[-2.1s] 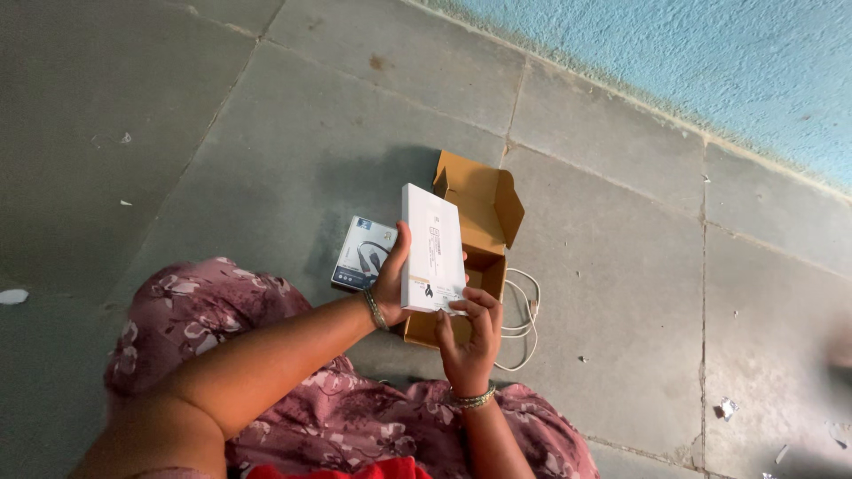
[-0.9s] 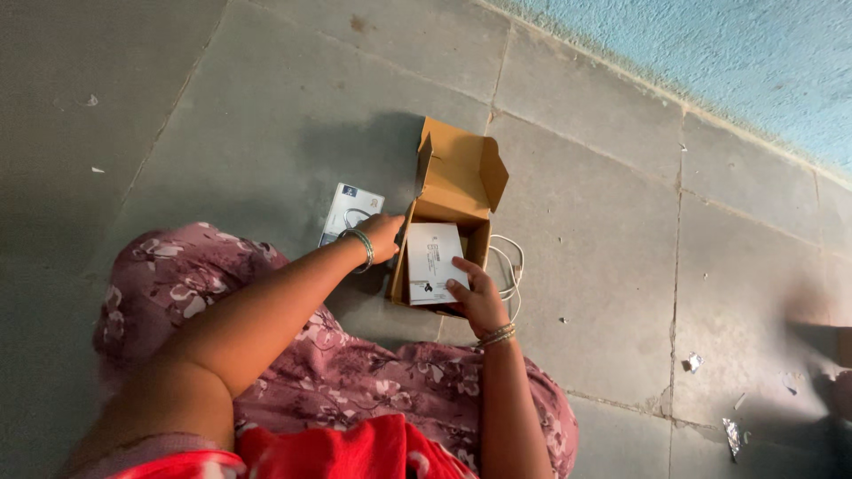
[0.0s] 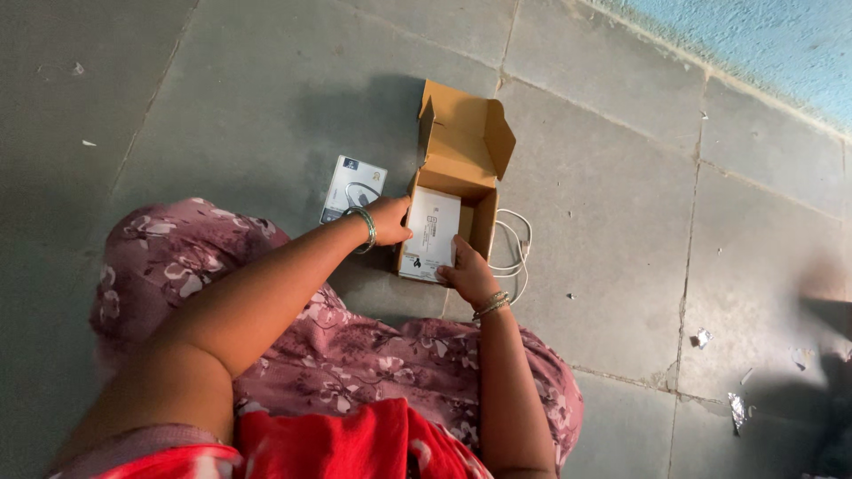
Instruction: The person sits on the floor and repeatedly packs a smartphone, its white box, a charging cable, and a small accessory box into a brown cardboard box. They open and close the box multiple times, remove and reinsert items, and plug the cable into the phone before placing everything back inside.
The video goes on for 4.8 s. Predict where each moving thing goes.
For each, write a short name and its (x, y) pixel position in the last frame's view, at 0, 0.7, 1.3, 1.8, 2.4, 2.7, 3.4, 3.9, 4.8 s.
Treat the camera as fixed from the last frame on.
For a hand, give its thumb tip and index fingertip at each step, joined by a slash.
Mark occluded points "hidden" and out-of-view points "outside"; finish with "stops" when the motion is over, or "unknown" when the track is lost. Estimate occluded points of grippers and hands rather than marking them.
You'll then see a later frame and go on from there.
white smartphone box: (430, 233) (431, 229) (416, 259) stops
white and blue accessory box with cable picture: (354, 189) (354, 189) (354, 176) (437, 208) (444, 200) (427, 197) (415, 198) (416, 199) (437, 221)
left hand: (410, 234)/(409, 211) (393, 172)/(377, 134) (378, 193)/(329, 116) (441, 207)/(392, 148) (423, 175)/(423, 171) (437, 189)/(412, 148) (431, 189)/(406, 154) (433, 191)/(409, 158) (400, 159)/(385, 152)
right hand: (437, 268)/(436, 244) (408, 284)/(423, 265) (410, 287)/(421, 260) (442, 241)/(456, 205) (454, 247)/(458, 208) (443, 245)/(450, 210) (429, 247)/(440, 210) (429, 248)/(440, 211) (468, 244)/(470, 229)

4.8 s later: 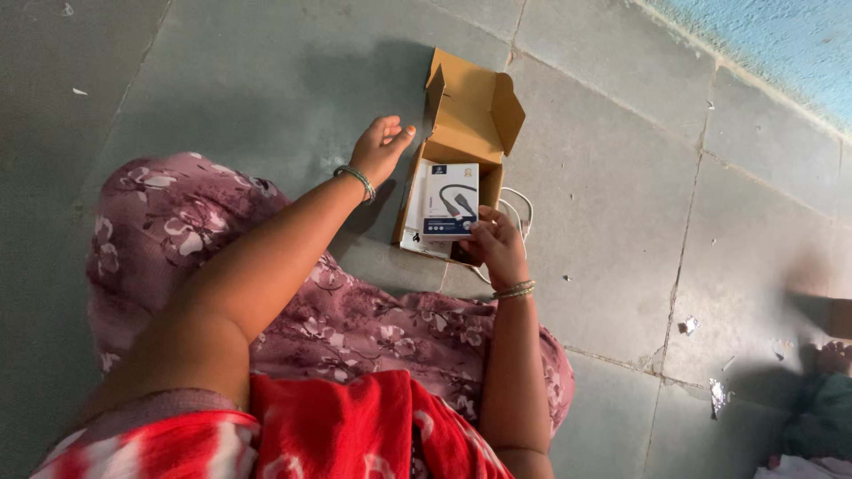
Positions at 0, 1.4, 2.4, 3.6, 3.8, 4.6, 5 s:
white and blue accessory box with cable picture: (450, 201) (430, 196) hidden hidden hidden hidden hidden
brown cardboard box: (463, 160) (457, 170) (453, 233) (451, 314) (453, 282) (435, 193) (437, 195)
left hand: (413, 129)/(396, 119) (419, 151)/(428, 141) (411, 151)/(404, 147) (433, 243)/(430, 198) (435, 222)/(446, 182) (404, 217)/(407, 189) (405, 223)/(404, 201)
right hand: (477, 225)/(479, 209) (438, 238)/(445, 214) (503, 240)/(504, 234) (530, 253)/(515, 246) (522, 247)/(526, 229) (466, 232)/(479, 211) (467, 231)/(474, 217)

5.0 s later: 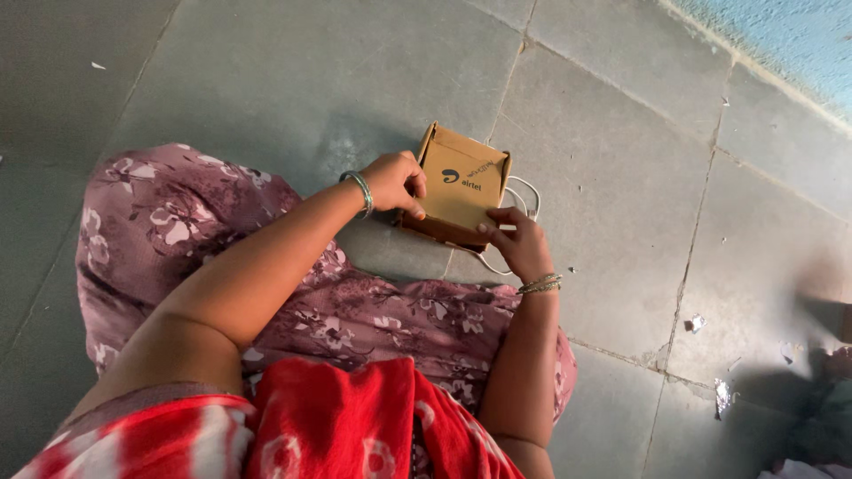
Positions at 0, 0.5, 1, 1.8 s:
brown cardboard box: (457, 188) (463, 193) (479, 230) (479, 230)
left hand: (421, 217)/(419, 195) (427, 219)/(422, 202) (192, 168)/(117, 145) (190, 184)/(180, 151)
right hand: (484, 227)/(492, 213) (485, 226)/(494, 211) (527, 283)/(553, 252) (583, 332)/(572, 341)

